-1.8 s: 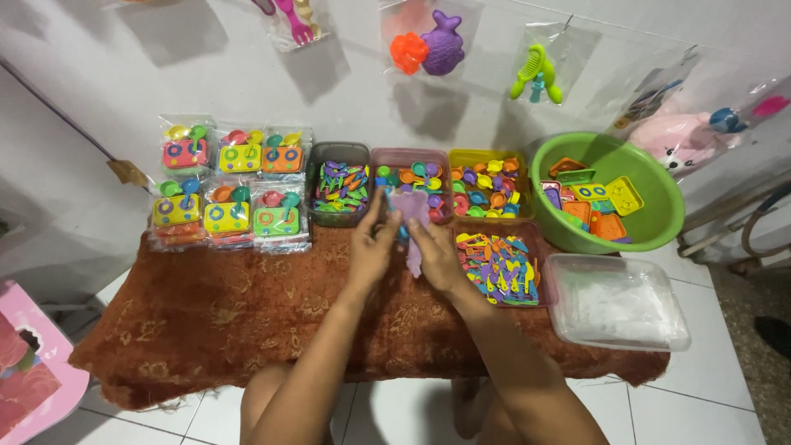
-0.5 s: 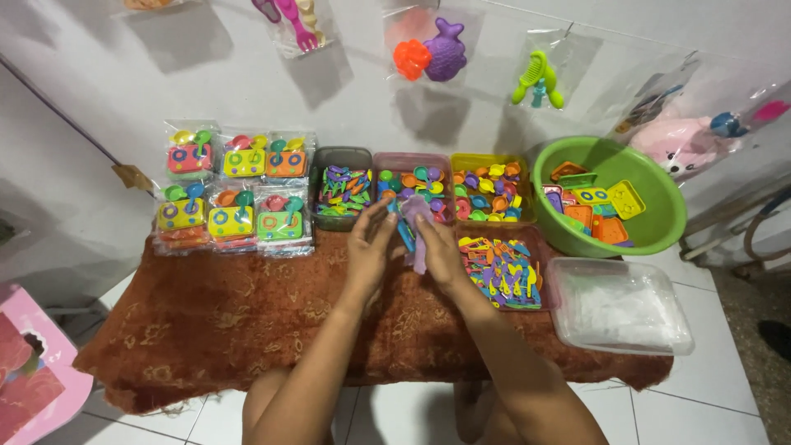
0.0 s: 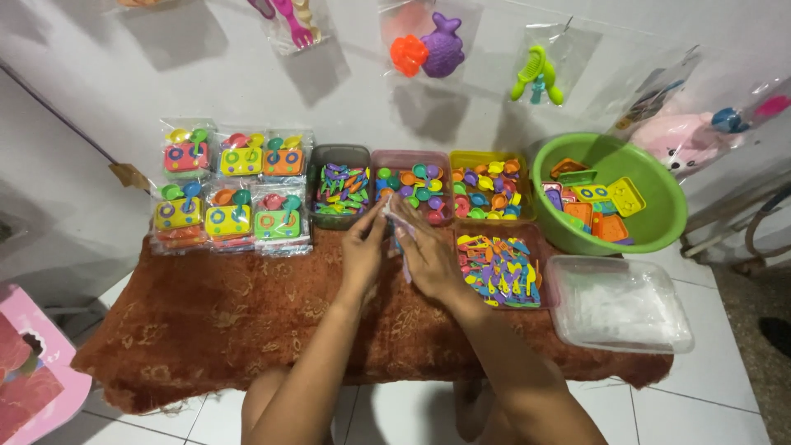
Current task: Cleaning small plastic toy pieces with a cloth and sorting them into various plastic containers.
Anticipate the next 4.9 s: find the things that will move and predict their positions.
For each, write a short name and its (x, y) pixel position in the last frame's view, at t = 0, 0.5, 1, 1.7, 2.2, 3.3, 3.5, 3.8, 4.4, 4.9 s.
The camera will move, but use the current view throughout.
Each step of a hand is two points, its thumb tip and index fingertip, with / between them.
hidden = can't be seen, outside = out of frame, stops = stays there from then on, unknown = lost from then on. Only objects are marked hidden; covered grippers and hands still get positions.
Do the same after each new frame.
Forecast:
purple and white cloth: (395, 225) (412, 228) (378, 228) (403, 232) (407, 225) (453, 217) (452, 218) (409, 255) (353, 245) (386, 255)
blue toy stove: (394, 237) (393, 229) (367, 209) (389, 232) (383, 225) (416, 281) (411, 279) stops
left hand: (385, 213)/(385, 199) (411, 231)/(387, 197) (360, 205)/(354, 201) (373, 218)/(371, 207) (365, 214)/(362, 195) (400, 266)/(416, 259) (399, 277)/(403, 266) (413, 274)/(416, 257) (393, 276)/(395, 260) (354, 288)/(357, 272)
right hand: (400, 229)/(387, 206) (414, 219)/(400, 235) (376, 240)/(361, 232) (401, 225)/(385, 238) (409, 225)/(402, 247) (466, 206)/(450, 229) (468, 209)/(451, 230) (457, 211)/(436, 216) (531, 178)/(526, 176) (496, 191)/(494, 189)

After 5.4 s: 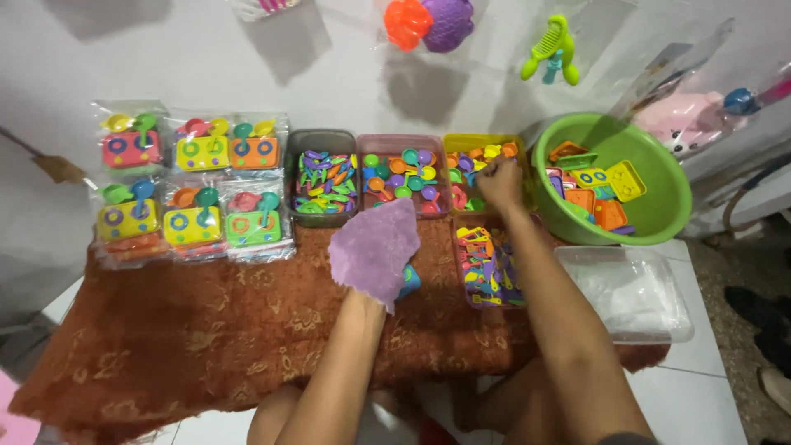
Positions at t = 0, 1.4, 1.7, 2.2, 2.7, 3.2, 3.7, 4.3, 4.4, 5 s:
purple and white cloth: (374, 251) (388, 257) (390, 244) (402, 243) (389, 228) (397, 236) (396, 253) (395, 253) (396, 253) (399, 245)
small blue toy pot: hidden hidden hidden hidden (363, 196) (388, 214) (392, 216) (390, 220) (391, 219) (398, 220)
left hand: (311, 300)/(313, 282) (378, 223)/(380, 197) (382, 227)/(388, 208) (386, 236)/(397, 220) (368, 208)/(366, 194) (379, 224)/(387, 203) (383, 225)/(396, 231) (384, 227)/(397, 227) (385, 230)/(399, 231) (383, 239)/(392, 229)
right hand: (486, 175)/(488, 173) (383, 221)/(380, 210) (397, 212)/(400, 211) (407, 218)/(405, 218) (418, 237)/(414, 216) (414, 231)/(419, 205) (400, 237)/(399, 221) (397, 238)/(396, 223) (398, 238)/(397, 223) (405, 233)/(404, 216)

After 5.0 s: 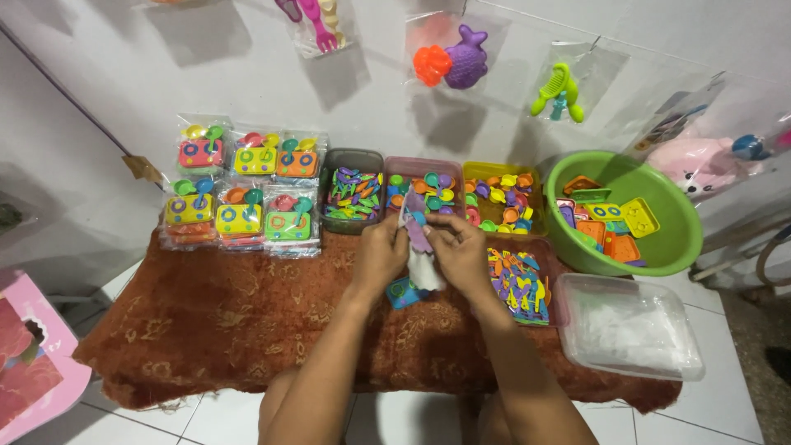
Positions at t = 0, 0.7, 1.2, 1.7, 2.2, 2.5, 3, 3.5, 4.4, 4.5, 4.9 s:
purple and white cloth: (418, 240) (418, 240) (420, 244) (421, 241) (409, 236) (416, 241) (414, 228) (400, 221) (408, 246) stops
small blue toy pot: (419, 219) (417, 218) hidden hidden hidden (414, 217) (432, 214) (446, 221) (424, 229) (424, 230) (423, 223)
left hand: (404, 233)/(413, 226) (406, 227)/(415, 214) (425, 227)/(418, 219) (422, 218)/(417, 222) (399, 212)/(404, 210) (414, 220)/(412, 215) (395, 204)/(394, 199) (380, 215)/(381, 220) (413, 222)/(408, 218) stops
right hand: (424, 231)/(424, 216) (424, 232)/(423, 215) (423, 238)/(424, 226) (428, 248)/(430, 222) (417, 245)/(421, 217) (433, 254)/(423, 215) (432, 226)/(446, 217) (425, 222)/(456, 206) (415, 242)/(420, 215) (418, 243)/(416, 213) (416, 234)/(424, 209)

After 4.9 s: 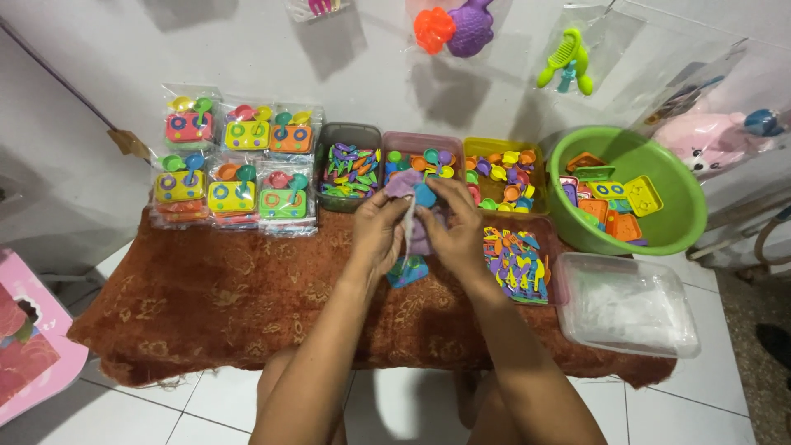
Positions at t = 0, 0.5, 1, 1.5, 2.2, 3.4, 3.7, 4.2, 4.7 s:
purple and white cloth: (412, 216) (412, 240) (405, 227) (413, 226) (372, 200) (382, 204) (391, 201) (405, 201) (424, 203)
small blue toy pot: (424, 195) (423, 207) (409, 208) (416, 200) (436, 255) (438, 247) stops
left hand: (411, 198)/(405, 190) (414, 198)/(417, 197) (394, 198)/(404, 196) (409, 199)/(418, 203) (314, 183)/(341, 176) (374, 183)/(384, 185) (395, 190)/(389, 192) (407, 219)/(408, 206) (368, 186)/(372, 217)
right hand: (415, 207)/(424, 181) (416, 214)/(413, 193) (415, 215)/(409, 201) (420, 213)/(418, 198) (438, 240)/(431, 238) (389, 195)/(395, 192) (445, 200)/(452, 181) (417, 207)/(423, 208) (444, 203)/(448, 193)

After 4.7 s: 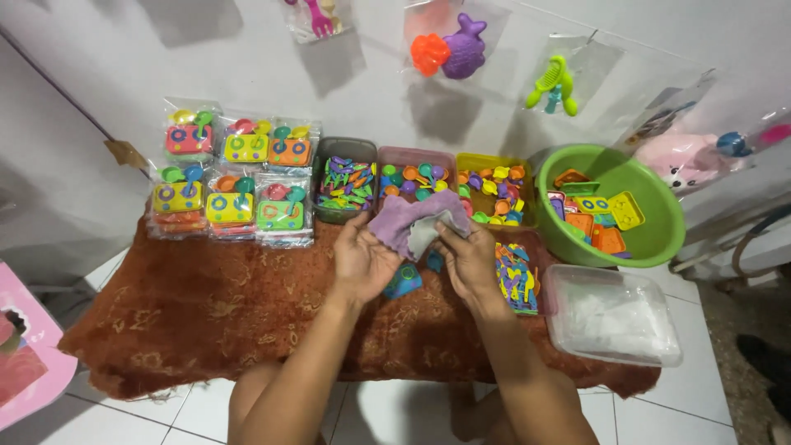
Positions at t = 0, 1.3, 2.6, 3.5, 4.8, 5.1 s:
purple and white cloth: (418, 222) (414, 248) (413, 236) (418, 237) (408, 225) (414, 231)
left hand: (365, 207)/(368, 237) (418, 255)/(417, 239) (401, 243)/(410, 229) (405, 240)/(406, 221) (394, 233)/(403, 230) (398, 247)/(402, 219)
right hand: (437, 223)/(441, 213) (426, 243)/(430, 231) (419, 237)/(423, 242) (422, 232)/(425, 244) (420, 233)/(416, 239) (434, 237)/(438, 214)

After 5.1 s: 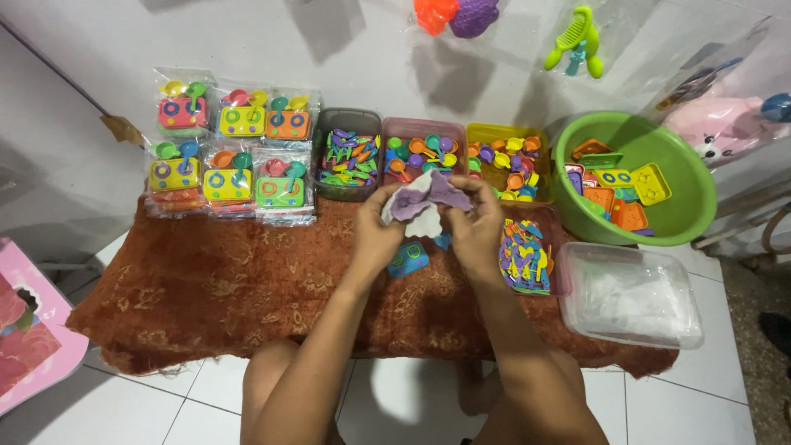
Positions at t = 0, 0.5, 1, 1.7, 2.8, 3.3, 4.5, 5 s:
purple and white cloth: (424, 201) (417, 203) (420, 209) (303, 159) (270, 154) (325, 172) (395, 217) (398, 225)
small orange toy utensil: hidden hidden hidden hidden hidden (374, 153) (399, 218) (409, 205)
left hand: (406, 219)/(410, 189) (403, 199)/(403, 195) (399, 204)/(405, 195) (250, 177)/(272, 150) (253, 171)/(267, 160) (307, 179)/(310, 183) (372, 203)/(402, 191) (371, 213)/(399, 202)
right hand: (445, 208)/(450, 183) (436, 217)/(430, 206) (443, 210)/(437, 206) (429, 219)/(429, 215) (347, 135)/(351, 125) (376, 138)/(373, 125) (408, 224)/(402, 230) (414, 215)/(410, 218)

